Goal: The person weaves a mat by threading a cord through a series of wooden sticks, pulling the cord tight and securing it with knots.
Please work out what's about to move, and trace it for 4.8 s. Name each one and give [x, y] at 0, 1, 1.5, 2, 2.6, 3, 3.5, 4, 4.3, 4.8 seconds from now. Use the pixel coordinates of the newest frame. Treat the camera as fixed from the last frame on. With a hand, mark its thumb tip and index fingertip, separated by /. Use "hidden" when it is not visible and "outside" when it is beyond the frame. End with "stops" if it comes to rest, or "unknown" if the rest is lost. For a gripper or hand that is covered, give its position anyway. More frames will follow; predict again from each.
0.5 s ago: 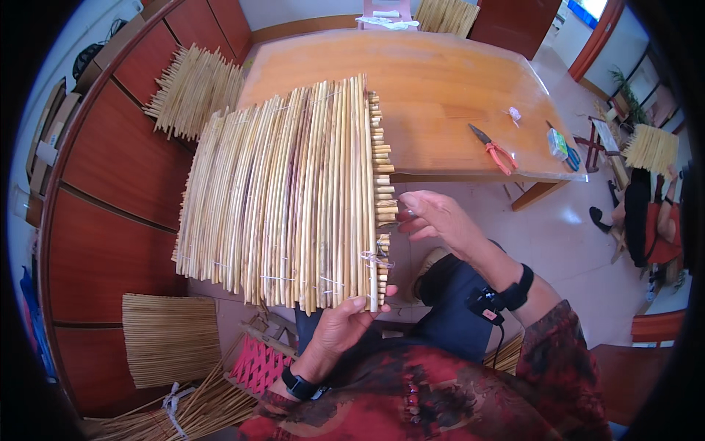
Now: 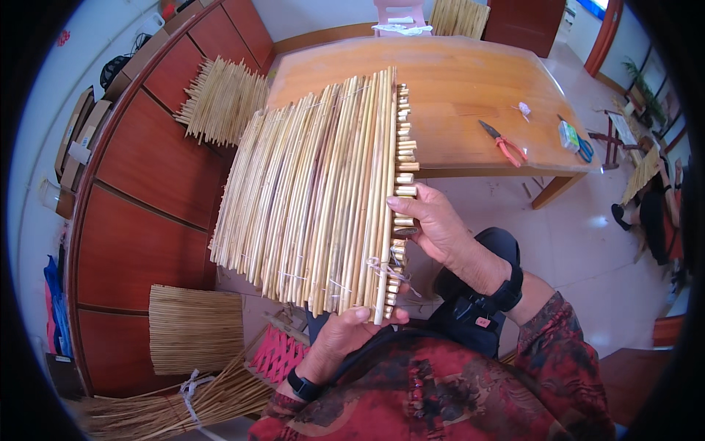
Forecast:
woven stick mat: [314, 198] [312, 197] [308, 200] [309, 193] [305, 156] [328, 43] [329, 183] [330, 196] stops
thin pale cord: [388, 271] [367, 277] [362, 275] [362, 272] [365, 250] [434, 239] hidden hidden hidden hidden
left hand: [363, 312]/[387, 276] [350, 288]/[354, 272] [353, 287]/[356, 270] [348, 286]/[352, 265] [357, 274]/[364, 242] [384, 277]/[406, 249] [336, 260]/[355, 242] [327, 282]/[330, 268] [326, 293]/[338, 289] [371, 293]/[372, 274]
right hand: [391, 199]/[385, 192] [387, 236]/[380, 236] [376, 266]/[375, 262] [409, 235]/[404, 258] [394, 169]/[387, 158] [478, 79]/[470, 50] [363, 267]/[350, 247] [413, 318]/[405, 311] [402, 274]/[399, 263] [401, 292]/[394, 281]

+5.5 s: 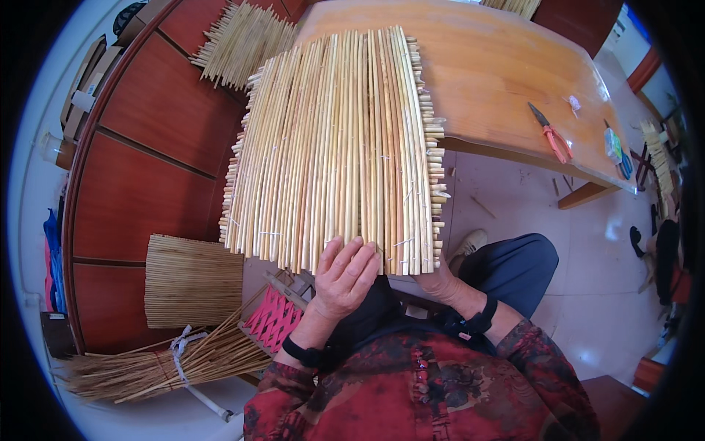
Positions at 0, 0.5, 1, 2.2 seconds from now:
woven stick mat: [333, 149] [333, 147] [341, 168] [180, 4]
thin pale cord: hidden [436, 242] [438, 233] [440, 53]
left hand: [370, 261]/[375, 255] [373, 257]/[378, 251] [360, 255]/[367, 250] [148, 28]/[135, 6]
right hand: [400, 257]/[397, 242] [437, 245]/[435, 244] [446, 237]/[450, 235] [657, 183]/[654, 168]

